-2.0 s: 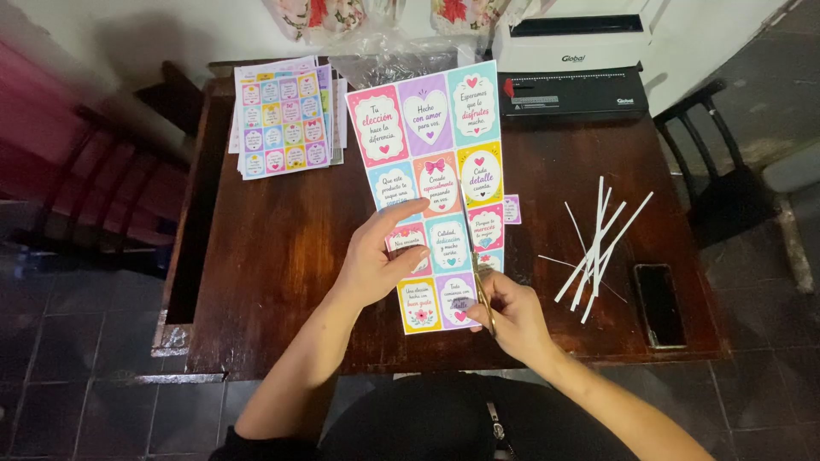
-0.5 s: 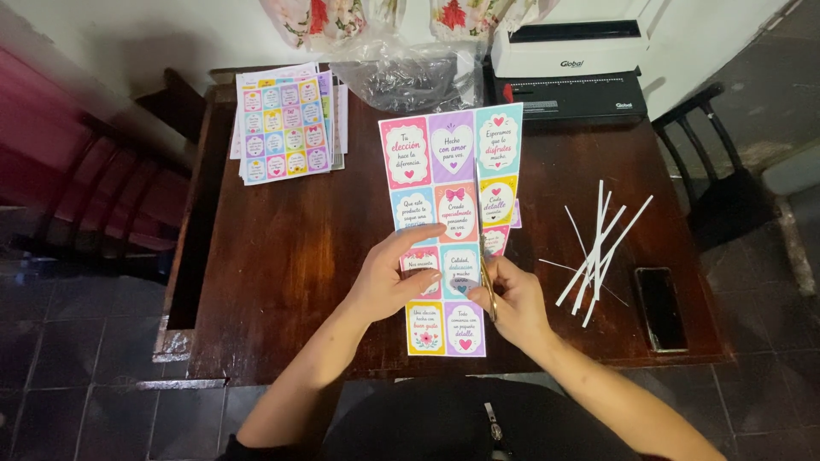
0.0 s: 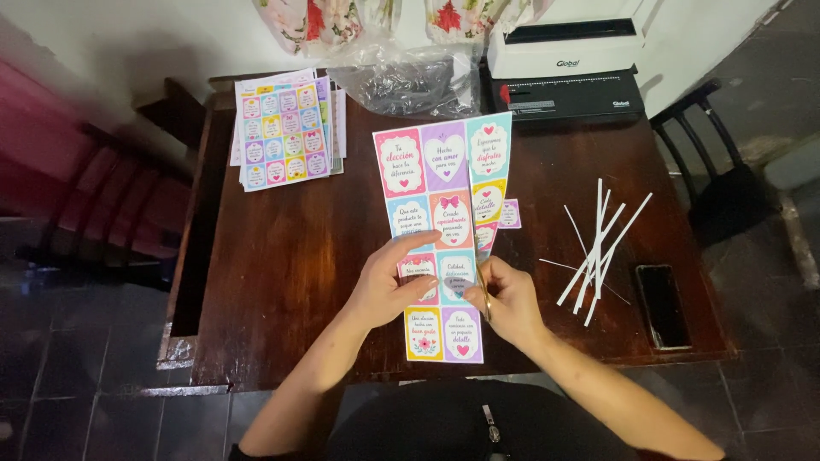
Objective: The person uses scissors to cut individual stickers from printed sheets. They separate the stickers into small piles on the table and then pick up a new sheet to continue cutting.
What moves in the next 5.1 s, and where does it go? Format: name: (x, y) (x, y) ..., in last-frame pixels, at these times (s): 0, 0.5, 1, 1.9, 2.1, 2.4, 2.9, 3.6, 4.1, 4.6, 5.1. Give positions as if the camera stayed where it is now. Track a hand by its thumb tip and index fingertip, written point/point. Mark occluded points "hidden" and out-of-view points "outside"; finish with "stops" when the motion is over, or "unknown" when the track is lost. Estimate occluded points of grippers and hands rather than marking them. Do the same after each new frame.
gold-handled scissors: (482, 279) (493, 257) (473, 257) (479, 317) (480, 304) (479, 296) (476, 296) (477, 294) (476, 297) (475, 307) (478, 309)
colorful sticker sheet: (445, 238) (458, 258) (444, 269) (383, 173) (415, 150) (434, 149) (430, 151) (429, 149) (420, 169) (424, 180) (438, 196)
left hand: (435, 282)/(434, 237) (447, 298)/(453, 254) (438, 297)/(441, 261) (406, 256)/(398, 225) (432, 243)/(425, 208) (449, 249)/(443, 210) (444, 254)/(438, 213) (445, 253)/(436, 213) (437, 249)/(421, 201) (418, 237)/(404, 189) (430, 251)/(421, 204)
right hand: (463, 291)/(481, 292) (475, 274)/(495, 274) (460, 266)/(472, 278) (482, 351)/(492, 349) (480, 342)/(487, 340) (478, 337)/(484, 334) (477, 340)/(484, 334) (476, 338)/(488, 338) (474, 342)/(490, 339) (480, 357)/(486, 343) (480, 346)/(483, 340)

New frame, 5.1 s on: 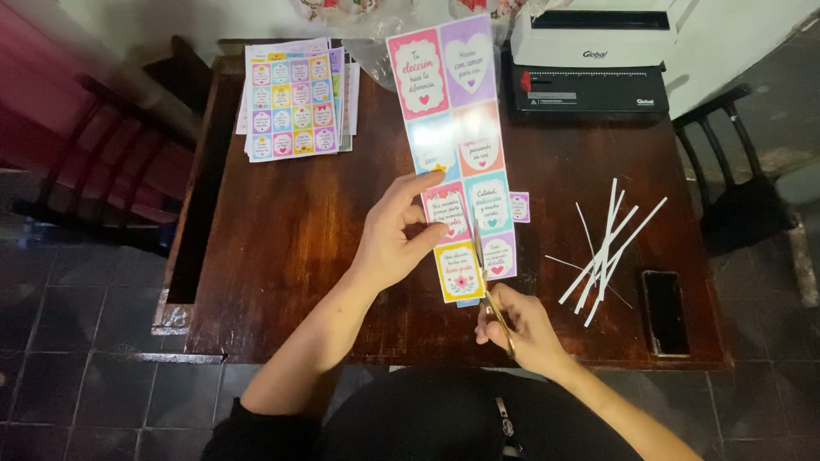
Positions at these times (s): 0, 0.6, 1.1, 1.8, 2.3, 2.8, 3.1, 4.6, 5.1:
gold-handled scissors: (487, 292) (486, 293) (485, 293) (488, 268) stops
colorful sticker sheet: (457, 173) (459, 173) (455, 174) (470, 195) (470, 196) (471, 196) (471, 196) (462, 242) (458, 242)
left hand: (444, 230)/(440, 179) (442, 230)/(439, 180) (441, 230)/(435, 179) (455, 251)/(454, 200) (456, 249)/(454, 199) (455, 251)/(455, 201) (455, 253)/(454, 202) (449, 227)/(449, 186) (446, 227)/(446, 187)
right hand: (488, 329)/(489, 324) (476, 325)/(492, 323) (474, 323)/(491, 322) (475, 298)/(487, 290) (474, 296)/(494, 294) (474, 298)/(493, 298) (474, 298)/(491, 299) (471, 295)/(493, 292) (468, 294)/(487, 288)

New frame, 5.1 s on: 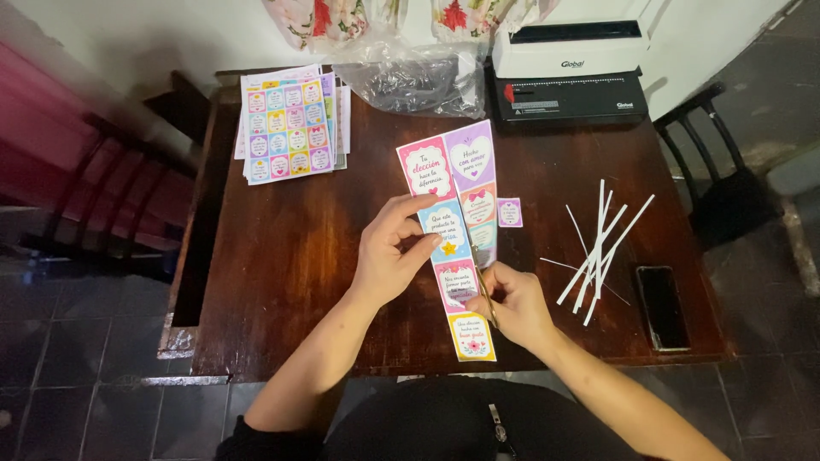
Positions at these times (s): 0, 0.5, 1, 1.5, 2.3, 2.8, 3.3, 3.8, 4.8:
gold-handled scissors: (482, 279) (477, 258) (478, 258) (479, 259) (477, 243) (377, 276) (451, 199) (442, 181) (459, 245)
colorful sticker sheet: (450, 254) (452, 267) (452, 268) (454, 273) (373, 298) (306, 286) (371, 260) (380, 230) (368, 207)
sticker strip with teal top: hidden hidden hidden hidden (453, 257) (388, 263) (380, 258) stops
sticker strip with purple ends: hidden hidden hidden hidden (437, 271) (372, 284) (361, 277) stops
left hand: (438, 240)/(435, 201) (441, 252)/(440, 215) (441, 254)/(440, 217) (444, 259)/(444, 222) (363, 283)/(359, 259) (301, 271)/(284, 239) (383, 250)/(397, 232) (409, 241)/(416, 237) (403, 197)/(403, 197)
right hand: (465, 305)/(483, 297) (465, 289)/(482, 284) (460, 288)/(482, 284) (459, 286)/(483, 284) (463, 272)/(476, 280) (372, 295)/(381, 284) (435, 241)/(447, 236) (428, 217)/(436, 212) (461, 269)/(466, 277)

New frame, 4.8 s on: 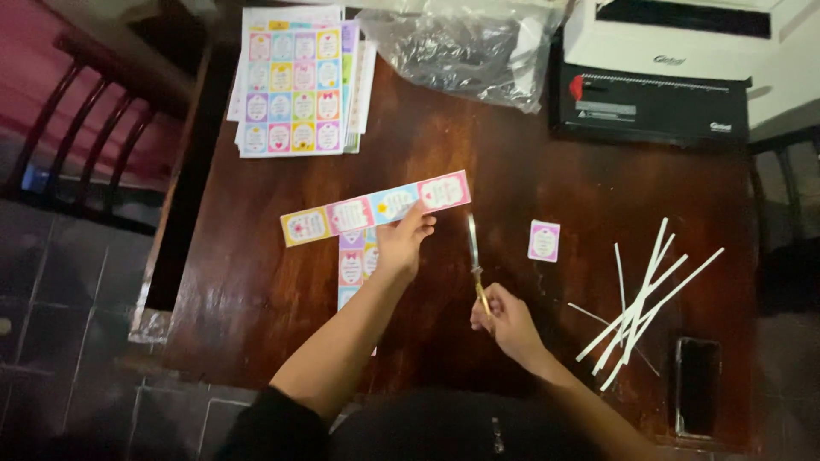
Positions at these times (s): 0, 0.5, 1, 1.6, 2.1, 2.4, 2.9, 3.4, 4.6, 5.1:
gold-handled scissors: (477, 271) (544, 198) (481, 295) (475, 294) (476, 296) (474, 293) (472, 292) (470, 292) (468, 281) (525, 228)
colorful sticker sheet: (375, 209) (408, 236) (411, 227) (412, 246) (415, 250) (416, 250) (414, 249) (414, 249) (386, 253) (430, 266)
left hand: (420, 203)/(420, 202) (441, 239)/(441, 236) (429, 230)/(430, 222) (434, 245)/(445, 239) (437, 250)/(447, 242) (438, 251)/(447, 243) (436, 250)/(445, 244) (435, 249)/(446, 244) (426, 250)/(430, 245) (430, 266)/(436, 263)
right hand: (474, 303)/(478, 311) (501, 233)/(519, 233) (476, 326)/(482, 330) (475, 329)/(476, 331) (477, 328)/(478, 334) (475, 325)/(477, 331) (472, 323)/(475, 330) (468, 325)/(473, 332) (459, 311)/(467, 320) (498, 266)/(511, 271)

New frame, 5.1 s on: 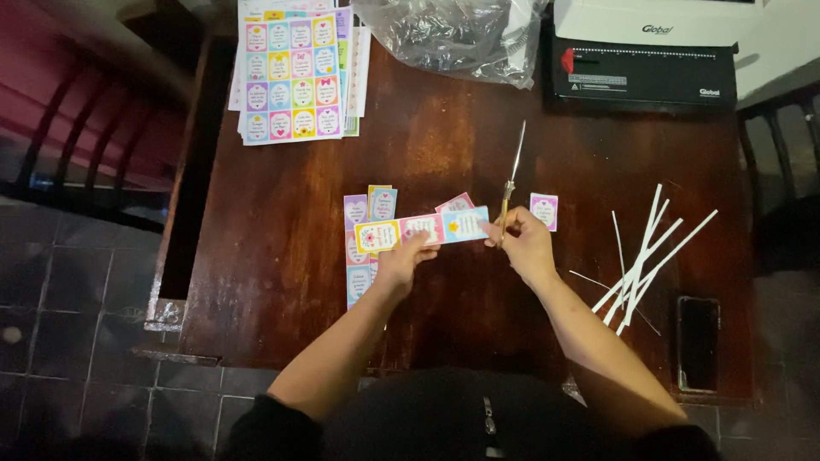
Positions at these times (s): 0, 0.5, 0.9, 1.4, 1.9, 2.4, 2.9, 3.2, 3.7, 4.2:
gold-handled scissors: (510, 187) (454, 257) (453, 253) (453, 253) (453, 252) (449, 249) (496, 191) (475, 251) (454, 254) (453, 254)
colorful sticker sheet: (422, 230) (418, 220) (422, 220) (422, 220) (421, 220) (400, 223) (439, 233) (420, 209) (439, 213) (437, 214)
left hand: (422, 232)/(428, 231) (419, 222)/(426, 218) (423, 222)/(431, 217) (424, 222)/(432, 218) (423, 224)/(429, 219) (420, 222)/(425, 218) (424, 238)/(432, 232) (404, 218)/(408, 213) (419, 220)/(425, 218) (420, 220)/(424, 217)
right hand: (486, 225)/(499, 229) (457, 287)/(464, 292) (455, 279)/(464, 288) (454, 278)/(463, 287) (451, 282)/(459, 290) (445, 276)/(456, 285) (471, 227)/(487, 228) (474, 285)/(478, 287) (456, 280)/(463, 288) (455, 279)/(464, 288)

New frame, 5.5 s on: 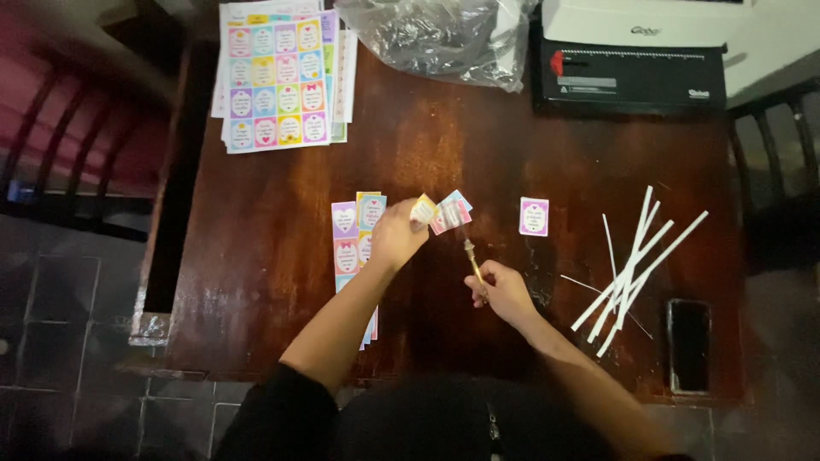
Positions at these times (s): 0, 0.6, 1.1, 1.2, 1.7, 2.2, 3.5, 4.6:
gold-handled scissors: (469, 248) (469, 277) (454, 280) (454, 280) (454, 285) (453, 287) (459, 235) (455, 271)
colorful sticker sheet: (423, 211) (450, 212) stops
sticker strip with purple ends: (346, 271) (348, 278) (343, 276) (337, 276) (335, 277) (335, 275) (401, 308) (378, 230)
left hand: (426, 227)/(419, 201) (381, 259)/(347, 235) (352, 255)/(321, 229) (349, 253)/(322, 232) (338, 232)/(318, 202) (341, 241)/(325, 196) (433, 250)/(431, 246) (409, 223)/(406, 212)
right hand: (467, 278)/(475, 285) (470, 310)/(480, 317) (465, 314)/(468, 320) (465, 314)/(469, 320) (460, 321)/(469, 324) (458, 323)/(469, 325) (446, 265)/(461, 257) (459, 301)/(464, 309)

